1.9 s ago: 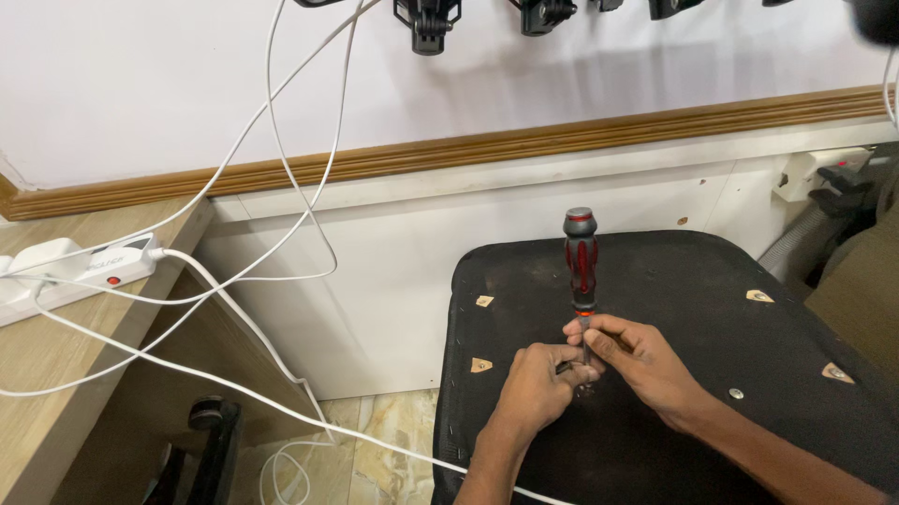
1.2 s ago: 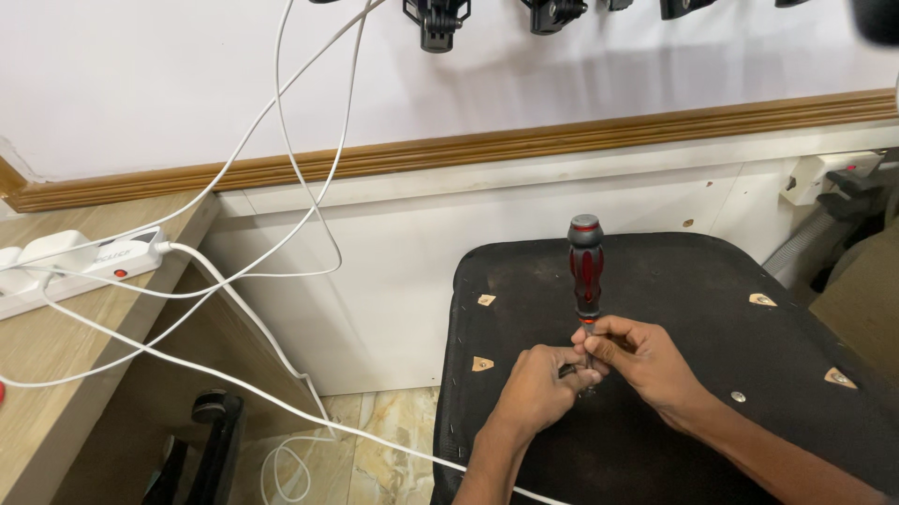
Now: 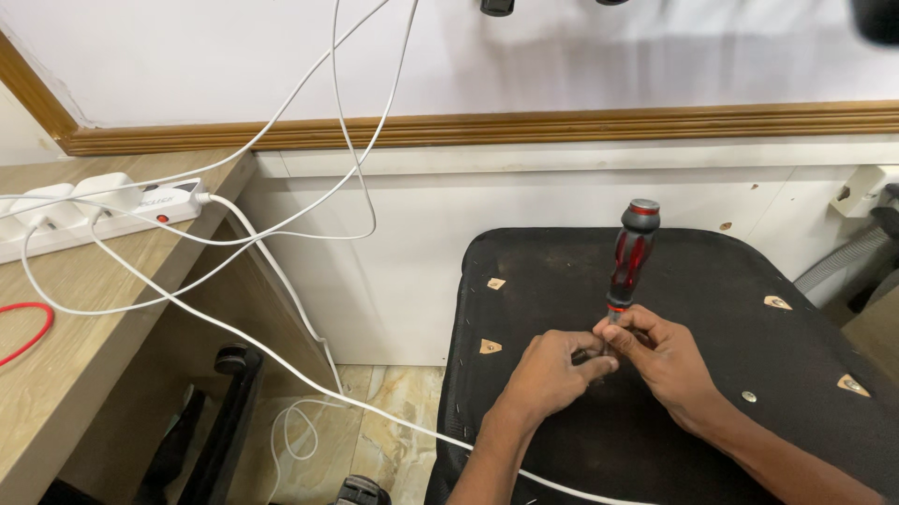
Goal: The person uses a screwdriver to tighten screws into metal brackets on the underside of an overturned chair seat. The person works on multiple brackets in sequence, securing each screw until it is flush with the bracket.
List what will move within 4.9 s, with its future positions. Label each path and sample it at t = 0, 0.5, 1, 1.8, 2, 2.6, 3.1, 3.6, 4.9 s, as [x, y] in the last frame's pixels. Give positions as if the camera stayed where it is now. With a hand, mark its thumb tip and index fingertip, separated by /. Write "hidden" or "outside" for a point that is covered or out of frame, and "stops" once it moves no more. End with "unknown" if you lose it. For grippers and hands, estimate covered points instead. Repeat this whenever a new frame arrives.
red and black screwdriver: [627, 272] [612, 270] [639, 273] [719, 282] [723, 281] [700, 279] [687, 280] [680, 280] [680, 292]
small dark screw: [598, 370] [596, 367] hidden hidden hidden hidden hidden [656, 378] hidden
left hand: [612, 366]/[608, 364] [606, 355]/[613, 359] [615, 359]/[615, 362] [677, 373]/[673, 371] [675, 364]/[678, 366] [671, 366]/[670, 372] [679, 369]/[667, 362] [668, 363]/[671, 368] [661, 371]/[652, 371]
right hand: [609, 331]/[598, 335] [610, 330]/[590, 331] [610, 329]/[607, 338] [677, 336]/[685, 348] [677, 332]/[678, 343] [666, 336]/[678, 348] [663, 341]/[662, 350] [667, 334]/[651, 340] [656, 346]/[654, 356]

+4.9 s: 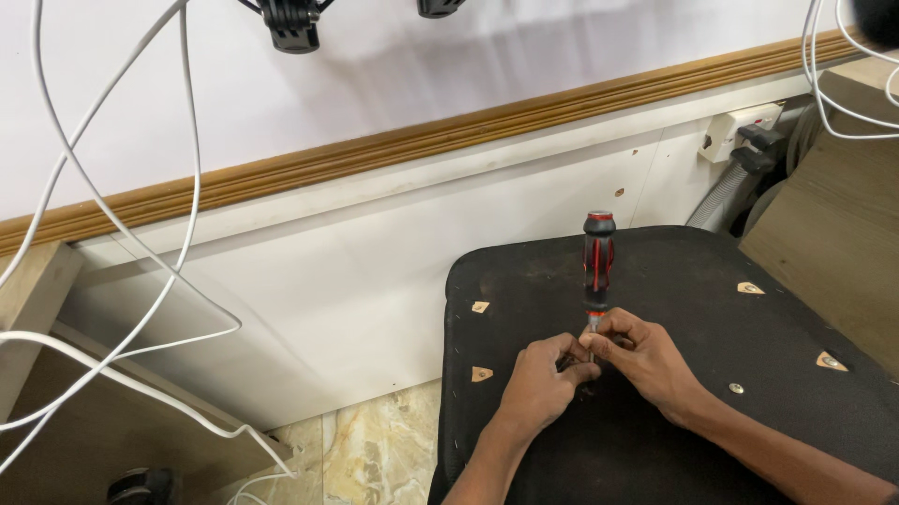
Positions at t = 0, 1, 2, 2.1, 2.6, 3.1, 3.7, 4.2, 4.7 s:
red and black screwdriver: [597, 279] [596, 278] [587, 285] [594, 286] [577, 287] [578, 292] [586, 288] stops

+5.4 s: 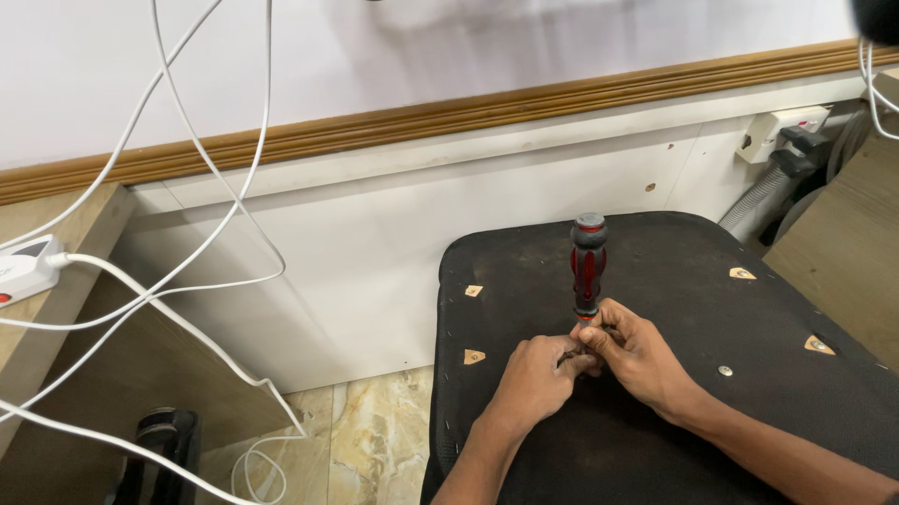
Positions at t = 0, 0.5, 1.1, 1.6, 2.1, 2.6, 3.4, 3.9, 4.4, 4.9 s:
red and black screwdriver: [587, 282] [595, 282] [602, 280] [611, 284] [626, 281] [615, 277] [614, 279] [607, 281] [614, 284] [608, 289]
left hand: [589, 360]/[592, 364] [594, 363]/[593, 365] [600, 357]/[603, 355] [610, 357]/[615, 357] [617, 355]/[618, 350] [614, 355]/[616, 352] [607, 355]/[609, 355] [602, 354]/[607, 352] [608, 359]/[606, 357] [601, 358]/[597, 360]
right hand: [583, 329]/[582, 338] [586, 330]/[585, 337] [592, 328]/[594, 338] [598, 329]/[611, 340] [606, 327]/[619, 337] [607, 329]/[599, 333] [597, 324]/[602, 332] [595, 328]/[599, 333] [595, 331]/[602, 340] [590, 335]/[602, 341]

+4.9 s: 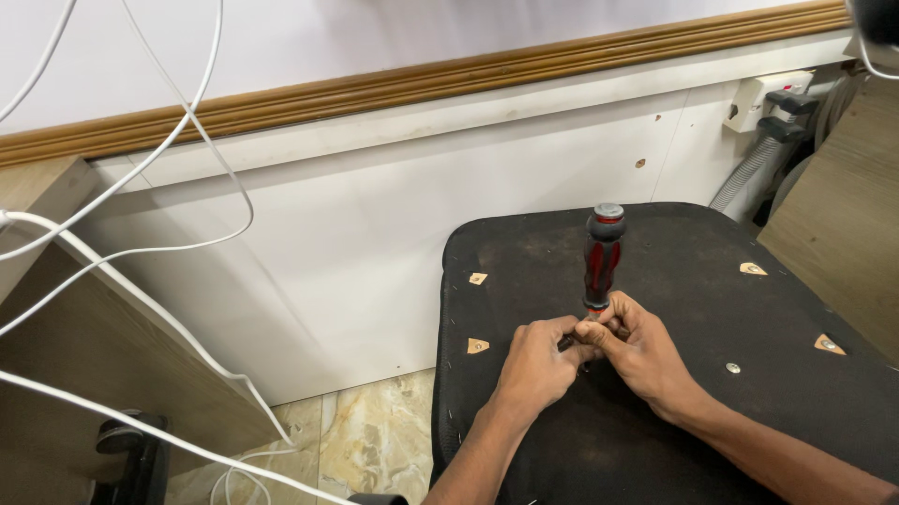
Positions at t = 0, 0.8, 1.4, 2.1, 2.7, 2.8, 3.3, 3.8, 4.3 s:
red and black screwdriver: [600, 275] [581, 271] [604, 254] [639, 242] [635, 233] [642, 225] [630, 234] [623, 229] [727, 208]
left hand: [594, 348]/[591, 350] [583, 351]/[586, 348] [582, 346]/[582, 341] [570, 266]/[576, 269] [548, 265]/[554, 268] [538, 263]/[546, 265] [541, 262]/[555, 272] [551, 274]/[563, 283] [656, 285]/[660, 290]
right hand: [582, 324]/[595, 330] [577, 324]/[583, 333] [587, 302]/[581, 307] [627, 279]/[622, 286] [615, 266]/[613, 272] [618, 261]/[615, 267] [611, 275]/[605, 280] [608, 275]/[599, 279] [703, 248]/[691, 247]

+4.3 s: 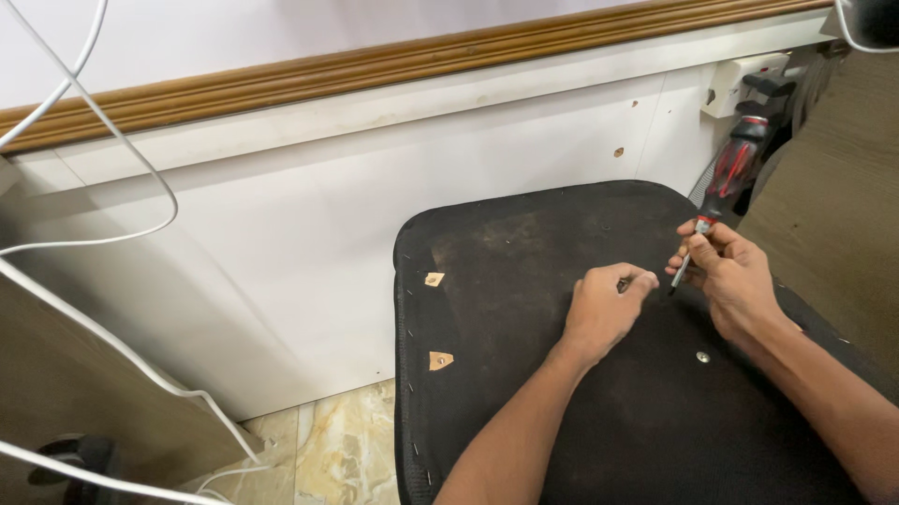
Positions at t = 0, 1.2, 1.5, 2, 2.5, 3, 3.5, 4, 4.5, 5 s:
red and black screwdriver: [718, 194] [533, 193] [540, 188] [538, 191] [503, 204] [509, 196] [545, 150] [515, 149] [509, 149] [497, 157]
small dark screw: hidden hidden [525, 234] [526, 232] [499, 240] [501, 237] [501, 237] [501, 238] [500, 239] hidden
left hand: [646, 275]/[650, 281] [520, 240]/[504, 228] [531, 228]/[524, 228] [492, 238]/[491, 229] [495, 247]/[489, 235] [498, 243]/[499, 247] [499, 248]/[500, 247] [498, 242]/[499, 242] [500, 245]/[501, 245] [504, 222]/[501, 224]
right hand: [694, 236]/[681, 235] [537, 230]/[535, 232] [533, 223]/[536, 231] [535, 221]/[536, 228] [507, 235]/[509, 237] [514, 218]/[518, 232] [522, 186]/[521, 192] [502, 188]/[501, 189] [500, 193]/[496, 190] [493, 201]/[500, 199]

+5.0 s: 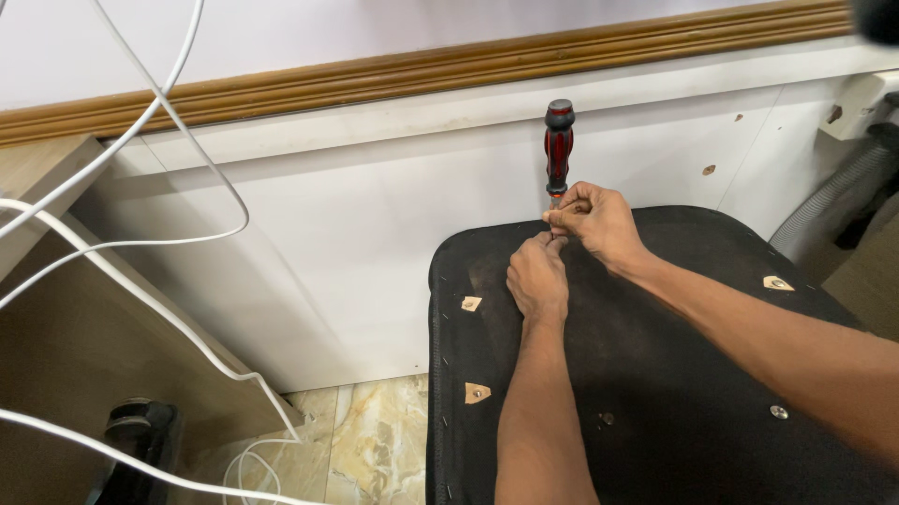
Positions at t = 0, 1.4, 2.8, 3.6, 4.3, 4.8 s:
red and black screwdriver: [558, 167] [566, 164] [583, 190] [581, 199] [577, 214] [570, 212]
left hand: [560, 237]/[556, 238] [563, 241]/[552, 242] [554, 263]/[551, 254] [565, 275]/[566, 270] [559, 300]/[558, 285] [563, 297]/[568, 294]
right hand: [549, 213]/[558, 212] [560, 210]/[552, 211] [561, 230]/[560, 231] [563, 243]/[565, 243] [552, 263]/[570, 268] [558, 264]/[549, 267]

